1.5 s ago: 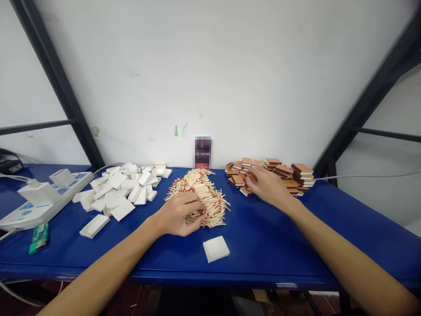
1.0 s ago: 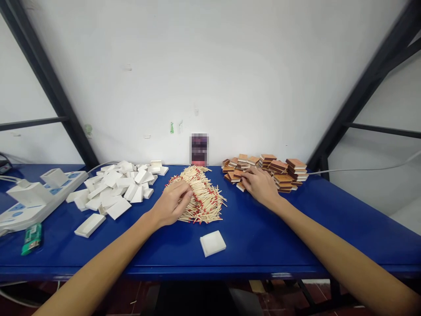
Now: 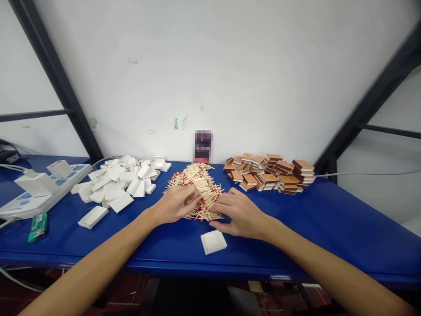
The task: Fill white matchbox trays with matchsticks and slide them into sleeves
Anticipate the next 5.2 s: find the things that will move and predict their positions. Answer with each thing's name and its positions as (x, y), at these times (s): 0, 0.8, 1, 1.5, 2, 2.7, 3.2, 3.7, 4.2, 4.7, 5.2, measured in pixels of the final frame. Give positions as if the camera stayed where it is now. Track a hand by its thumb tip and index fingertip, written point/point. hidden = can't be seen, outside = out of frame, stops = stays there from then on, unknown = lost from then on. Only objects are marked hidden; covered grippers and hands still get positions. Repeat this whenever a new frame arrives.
left hand: (199, 199)/(191, 203) (208, 219)/(206, 212) (212, 227)/(212, 212) (210, 218)/(209, 207) (223, 229)/(210, 207) (207, 209)/(204, 205) (205, 206)/(201, 207) (204, 201)/(200, 203) (207, 206)/(209, 200) (207, 203)/(207, 201) (211, 206)/(210, 207)
right hand: (212, 222)/(215, 216) (214, 212)/(216, 213) (215, 210)/(214, 212) (213, 205)/(212, 206) (211, 202)/(210, 202) (220, 204)/(220, 207) (216, 214)/(215, 217) (216, 212)/(215, 215) (214, 209)/(213, 211) (218, 201)/(217, 200) (213, 204)/(212, 203)

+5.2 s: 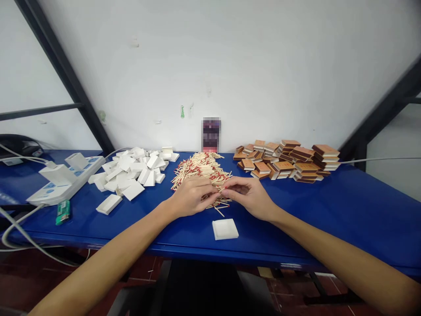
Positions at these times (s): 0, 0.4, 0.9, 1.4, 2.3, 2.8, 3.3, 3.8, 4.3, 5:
white matchbox tray: (225, 229) (225, 229) (225, 229) (223, 229) (222, 219) (222, 219) (222, 219) (222, 219) (221, 218) (221, 215)
small bunch of red-tipped matchsticks: (220, 192) (221, 197) (222, 228) (222, 227) (220, 217) (220, 217) (220, 217) hidden hidden hidden
left hand: (220, 194)/(219, 196) (219, 196)/(212, 199) (213, 205)/(214, 206) (215, 205)/(214, 206) (207, 202)/(207, 206) (207, 206)/(207, 207) (206, 200)/(208, 202) (205, 197)/(200, 198) (203, 196)/(200, 198) (218, 209)/(220, 209)
right hand: (222, 192)/(221, 191) (222, 200)/(224, 201) (230, 230)/(231, 230) (229, 230)/(228, 217) (227, 206)/(228, 211) (234, 201)/(225, 205) (225, 206)/(222, 209) (220, 216)/(221, 216) (227, 232)/(230, 226) (231, 211)/(237, 215)

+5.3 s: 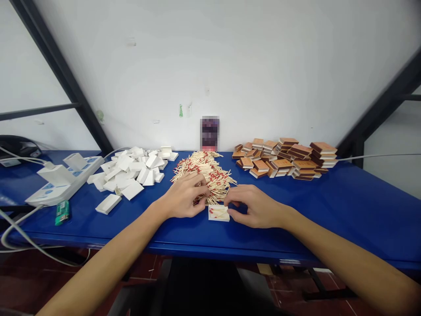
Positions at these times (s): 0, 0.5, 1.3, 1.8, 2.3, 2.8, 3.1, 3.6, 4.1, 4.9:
white matchbox tray: (218, 212) (219, 213) (218, 213) (218, 213) (219, 217) (220, 222) stops
right hand: (229, 210)/(230, 212) (227, 210)/(230, 216) (227, 221)/(229, 223) (229, 218)/(227, 221) (230, 222)/(226, 220) (228, 230)/(227, 219) (222, 201)/(223, 198) (226, 204)/(229, 209) (226, 202)/(229, 208) (227, 208)/(229, 211)

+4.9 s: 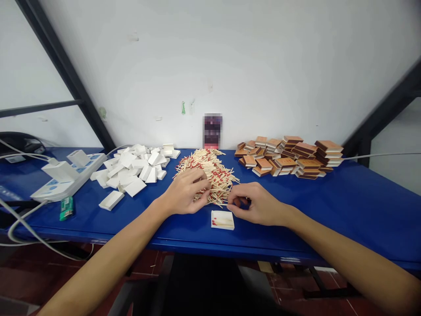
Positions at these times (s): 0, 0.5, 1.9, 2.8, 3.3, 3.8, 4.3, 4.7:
left hand: (208, 191)/(209, 193) (215, 199)/(214, 200) (213, 198)/(214, 197) (213, 198)/(211, 193) (214, 192)/(211, 194) (212, 197)/(211, 196) (213, 196)/(211, 196) (214, 194)/(212, 194)
right hand: (229, 205)/(232, 208) (226, 201)/(229, 203) (228, 213)/(234, 217) (230, 215)/(235, 219) (228, 194)/(228, 194) (228, 211)/(234, 216) (228, 199)/(227, 201) (228, 198)/(227, 201)

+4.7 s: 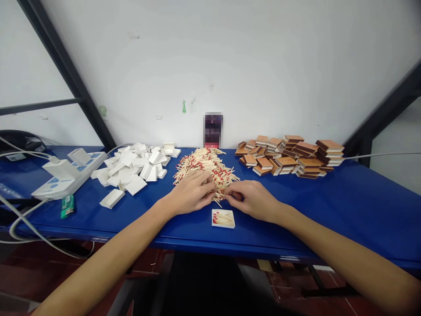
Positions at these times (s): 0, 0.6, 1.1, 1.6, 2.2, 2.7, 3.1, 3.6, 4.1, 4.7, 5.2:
left hand: (214, 192)/(213, 193) (213, 189)/(212, 191) (225, 210)/(224, 206) (214, 197)/(216, 196) (217, 195)/(216, 196) (213, 195)/(214, 195) (211, 196)/(213, 196) (215, 194)/(214, 197) (213, 201)/(220, 200) (213, 199)/(210, 197) (212, 201)/(211, 201)
right hand: (228, 197)/(228, 200) (231, 200)/(234, 206) (231, 202)/(234, 206) (235, 204)/(239, 207) (228, 198)/(228, 197) (233, 200)/(236, 205) (228, 201)/(233, 207) (225, 202)/(229, 206) (224, 203)/(228, 206) (228, 204)/(232, 208) (227, 201)/(234, 208)

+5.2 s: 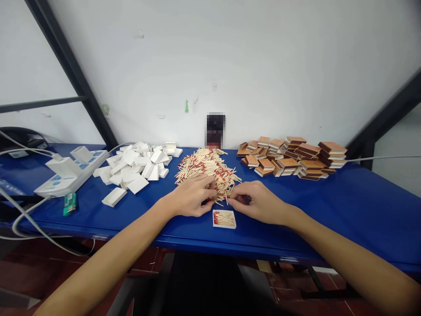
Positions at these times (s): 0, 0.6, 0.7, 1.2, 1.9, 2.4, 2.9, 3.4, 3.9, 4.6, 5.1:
red-tipped matchstick: hidden hidden hidden hidden (233, 202) (233, 202) (232, 202) (231, 203) (233, 215) hidden hidden
left hand: (214, 201)/(213, 201) (217, 196)/(214, 197) (217, 195)/(216, 197) (211, 197)/(214, 197) (226, 218)/(219, 205) (224, 228)/(213, 208) (226, 234)/(217, 208) (224, 226)/(217, 213) (228, 225)/(226, 210) (225, 225)/(217, 211) (228, 224)/(224, 207)
right hand: (229, 201)/(236, 208) (227, 202)/(231, 207) (229, 201)/(232, 206) (232, 200)/(234, 203) (232, 193)/(237, 199) (241, 199)/(248, 203) (228, 216)/(233, 215) (240, 201)/(240, 205) (245, 217)/(246, 219) (238, 196)/(229, 194) (230, 196)/(227, 197)

